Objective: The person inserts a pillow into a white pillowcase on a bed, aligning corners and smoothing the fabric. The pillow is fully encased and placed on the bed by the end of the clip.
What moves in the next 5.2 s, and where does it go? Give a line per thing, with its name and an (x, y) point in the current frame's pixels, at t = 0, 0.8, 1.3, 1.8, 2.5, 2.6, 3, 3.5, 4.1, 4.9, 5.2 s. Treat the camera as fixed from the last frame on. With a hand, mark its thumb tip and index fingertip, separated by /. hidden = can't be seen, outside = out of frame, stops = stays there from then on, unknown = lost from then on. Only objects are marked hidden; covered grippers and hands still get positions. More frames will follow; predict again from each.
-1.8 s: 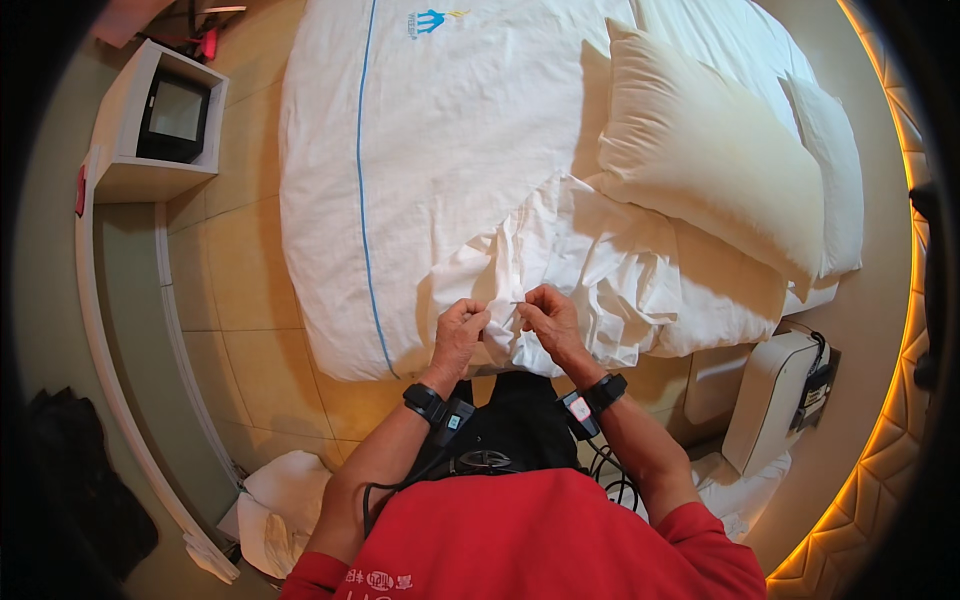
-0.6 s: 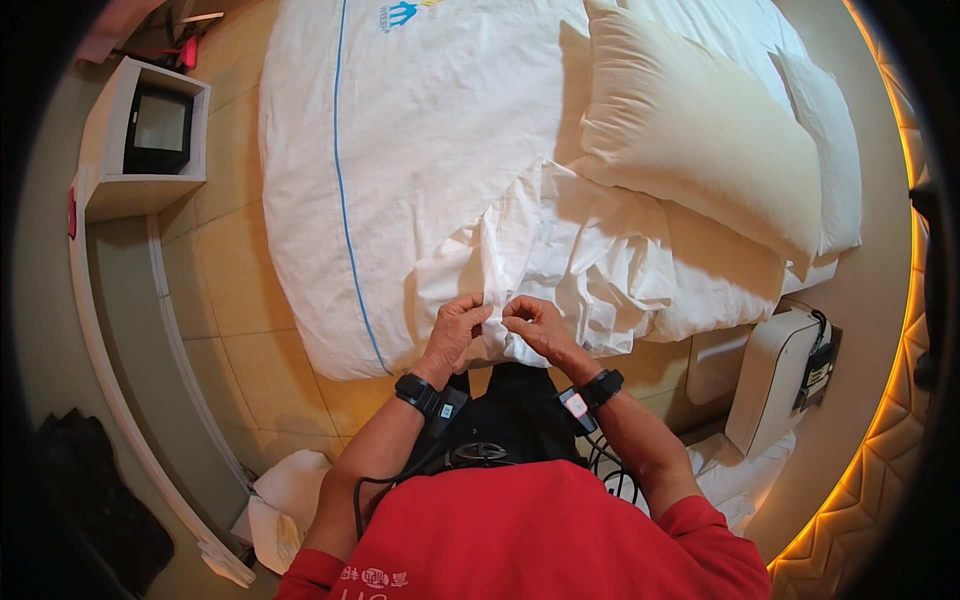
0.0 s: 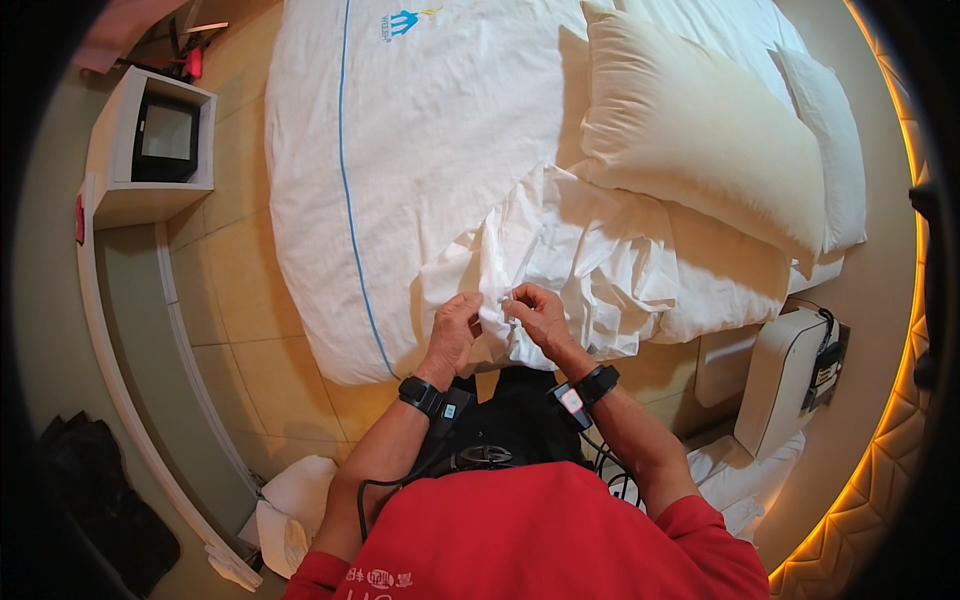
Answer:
white pillowcase: (540, 264) (546, 261) (546, 262) (548, 261) (551, 262) (550, 262) (550, 262) (552, 265) (553, 264) (570, 240) (552, 307)
left hand: (480, 298)/(489, 298) (483, 313)/(486, 313) (503, 303)/(494, 298) (511, 298)/(512, 301) (502, 297)/(496, 294) (510, 304)/(509, 301) (507, 301)/(506, 303) (506, 315)/(506, 312) (518, 323)/(519, 312) (488, 294)/(482, 295) (482, 262)/(474, 258)
right hand: (503, 304)/(503, 305) (532, 295)/(531, 301) (542, 288)/(544, 295) (540, 292)/(547, 303) (536, 314)/(545, 313) (531, 315)/(538, 312) (529, 317)/(537, 317) (534, 316)/(539, 314) (528, 319)/(533, 316) (512, 287)/(507, 263) (493, 256)/(493, 246)

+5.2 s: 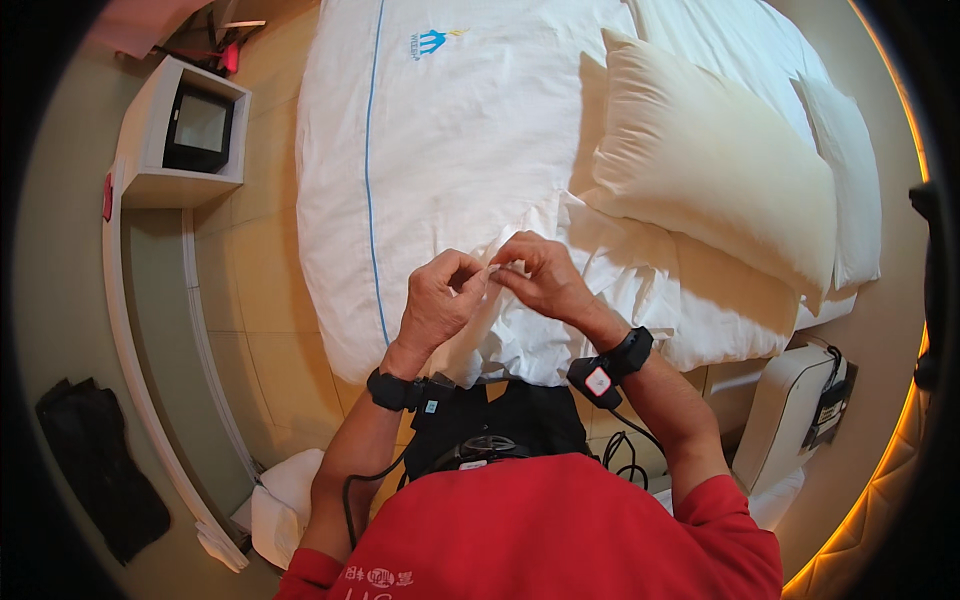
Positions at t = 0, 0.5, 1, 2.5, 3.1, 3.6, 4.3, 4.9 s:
white pillowcase: (547, 327) (502, 293) (424, 250) (501, 254) (494, 242) (478, 241) (462, 243) (449, 237)
left hand: (486, 280)/(479, 275) (430, 312)/(427, 310) (356, 289)/(353, 290) (569, 356)/(562, 342) (591, 341)/(593, 339) (539, 310)/(544, 301) (494, 312)/(491, 307) (533, 329)/(540, 336)
right hand: (497, 275)/(497, 266) (486, 187)/(492, 182) (389, 74)/(397, 80) (653, 305)/(649, 297) (594, 341)/(581, 342) (572, 326)/(567, 315) (579, 311)/(571, 307) (533, 363)/(524, 336)

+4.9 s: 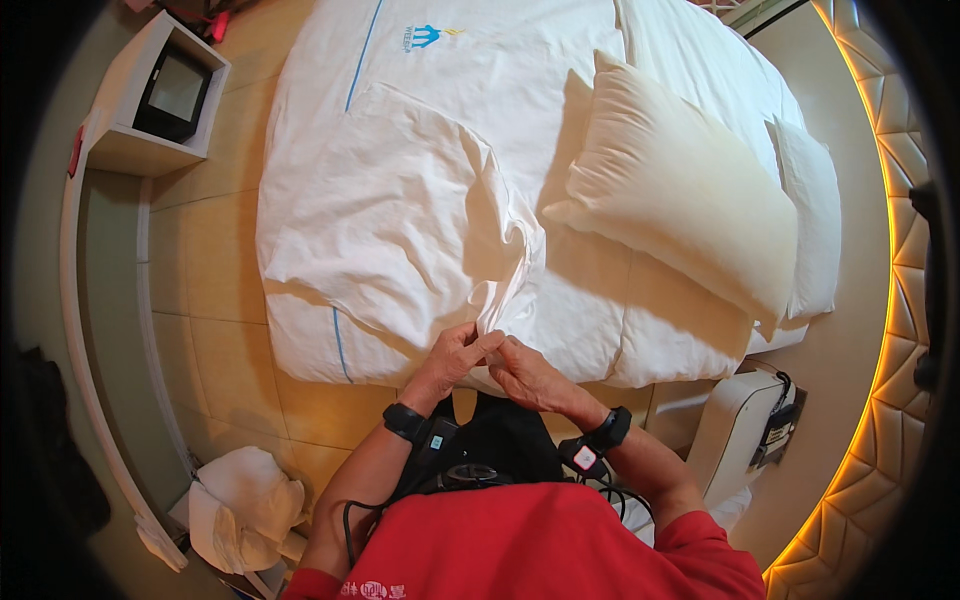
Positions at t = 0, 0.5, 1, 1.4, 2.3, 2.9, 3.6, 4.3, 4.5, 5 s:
white pillowcase: (417, 232) (423, 236) (426, 240) (430, 239) (422, 233) (462, 252) (471, 252) (470, 254) (467, 255) (481, 254)
left hand: (494, 333)/(500, 342) (479, 345)/(489, 330) (465, 338)/(475, 323) (492, 335)/(493, 323) (516, 345)/(517, 329) (568, 301)/(575, 297) (586, 325)/(580, 308) (599, 322)/(595, 317) (574, 326)/(567, 318) (598, 312)/(589, 302)
right hand: (493, 369)/(484, 341) (498, 376)/(496, 363) (497, 353)/(494, 347) (524, 351)/(526, 349) (569, 341)/(571, 342) (626, 328)/(629, 330) (614, 318)/(613, 316) (596, 319)/(599, 314) (606, 311)/(605, 314) (620, 307)/(622, 303)

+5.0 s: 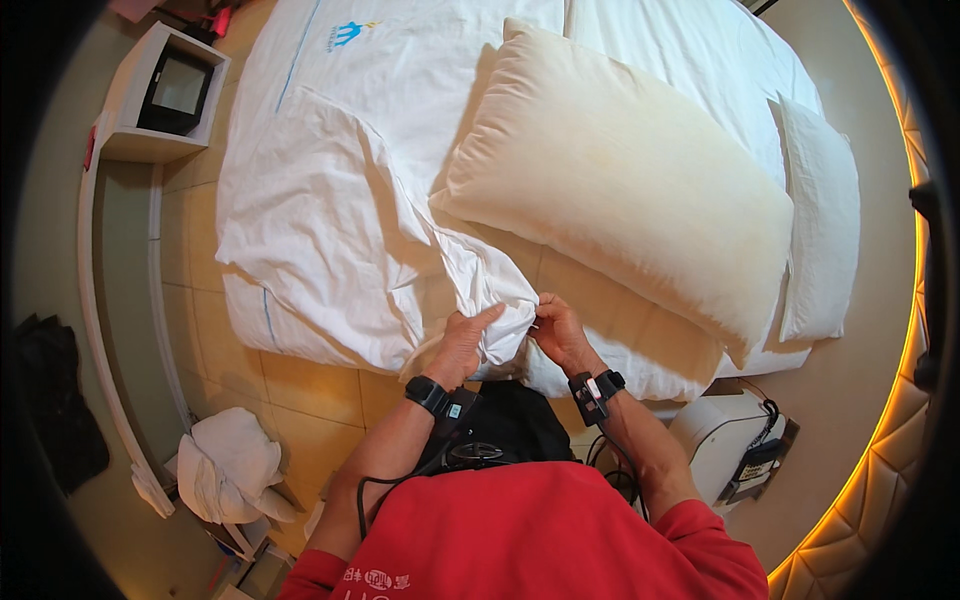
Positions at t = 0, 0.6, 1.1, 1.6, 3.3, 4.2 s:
left hand: (497, 310)/(497, 297) (491, 317)/(493, 298) (492, 318)/(493, 305) (491, 315)/(492, 301) (431, 324)/(429, 314) (451, 341)/(431, 332)
right hand: (534, 306)/(537, 301) (519, 308)/(519, 309) (506, 319)/(513, 331) (519, 318)/(529, 324) (574, 302)/(577, 308) (595, 279)/(591, 274)

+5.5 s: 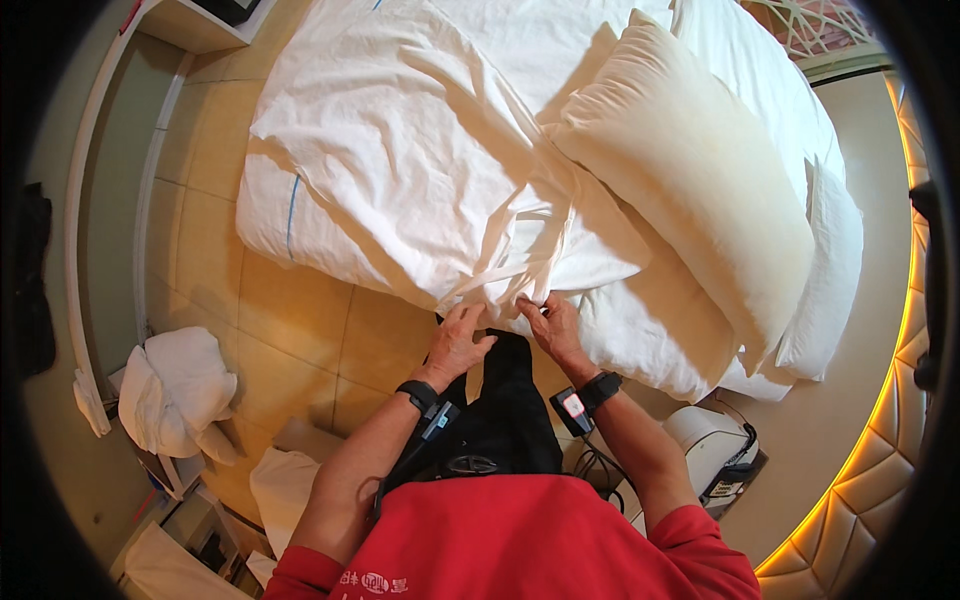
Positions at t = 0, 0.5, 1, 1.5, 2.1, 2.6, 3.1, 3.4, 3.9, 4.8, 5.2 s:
white pillowcase: (442, 183) (441, 181) (435, 184) (436, 171) (435, 170) (438, 172) (440, 172) (439, 174) (441, 163) (453, 140) (442, 142)
left hand: (490, 336)/(481, 303) (455, 311)/(436, 290) (462, 307)/(462, 314) (468, 252)/(468, 249) (455, 281)/(443, 279) (476, 290)/(472, 237) (471, 292)/(463, 284) (456, 264)/(462, 261) (453, 289)/(446, 277) (466, 247)/(469, 246) (478, 273)/(474, 257)
right hand: (522, 300)/(526, 301) (517, 306)/(516, 298) (512, 304)/(516, 298) (517, 287)/(509, 291) (528, 275)/(513, 288) (526, 292)/(513, 285) (513, 298)/(502, 270) (486, 293)/(497, 262) (517, 269)/(515, 266) (521, 259)/(535, 250) (492, 273)/(489, 279)

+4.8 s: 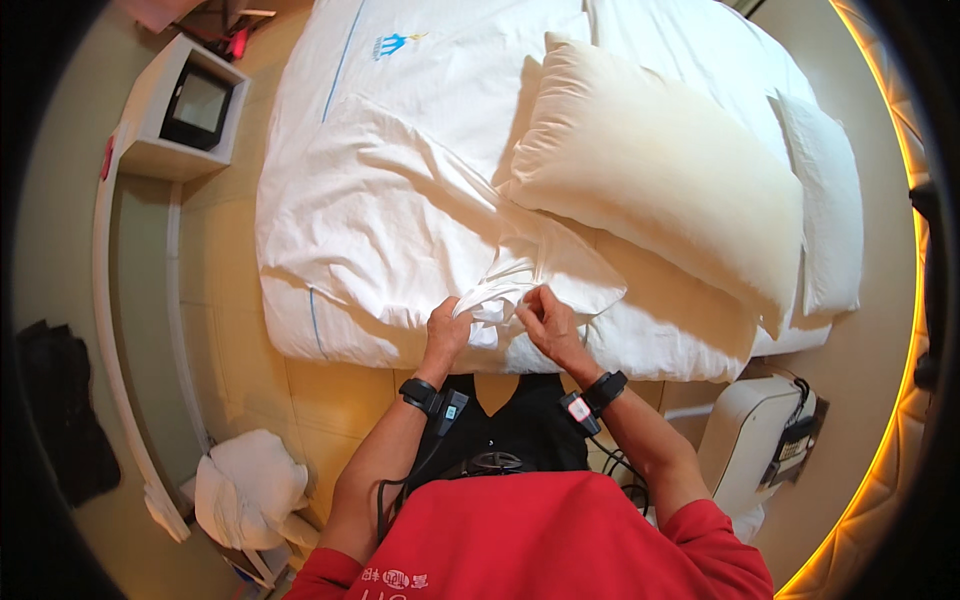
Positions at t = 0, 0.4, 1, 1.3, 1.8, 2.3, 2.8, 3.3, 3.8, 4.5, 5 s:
white pillowcase: (427, 225) (420, 228) (433, 235) (431, 237) (434, 237) (437, 236) (436, 236) (433, 236) (432, 237) stops
left hand: (469, 314)/(472, 311) (483, 334)/(478, 321) (471, 319)/(475, 315) (474, 321)/(479, 315) (477, 337)/(476, 328) (472, 320)/(477, 305) (481, 336)/(484, 324) (489, 319)/(494, 312) (476, 309)/(483, 301) (491, 333)/(496, 321) (494, 339)/(497, 322)
right hand: (517, 311)/(528, 299) (499, 328)/(499, 333) (485, 346)/(490, 342) (482, 346)/(486, 341) (503, 327)/(500, 328) (504, 337)/(506, 338) (504, 332)/(507, 342) (487, 339)/(489, 354) (494, 344)/(499, 352) (507, 349)/(510, 355) (496, 362)/(498, 364)

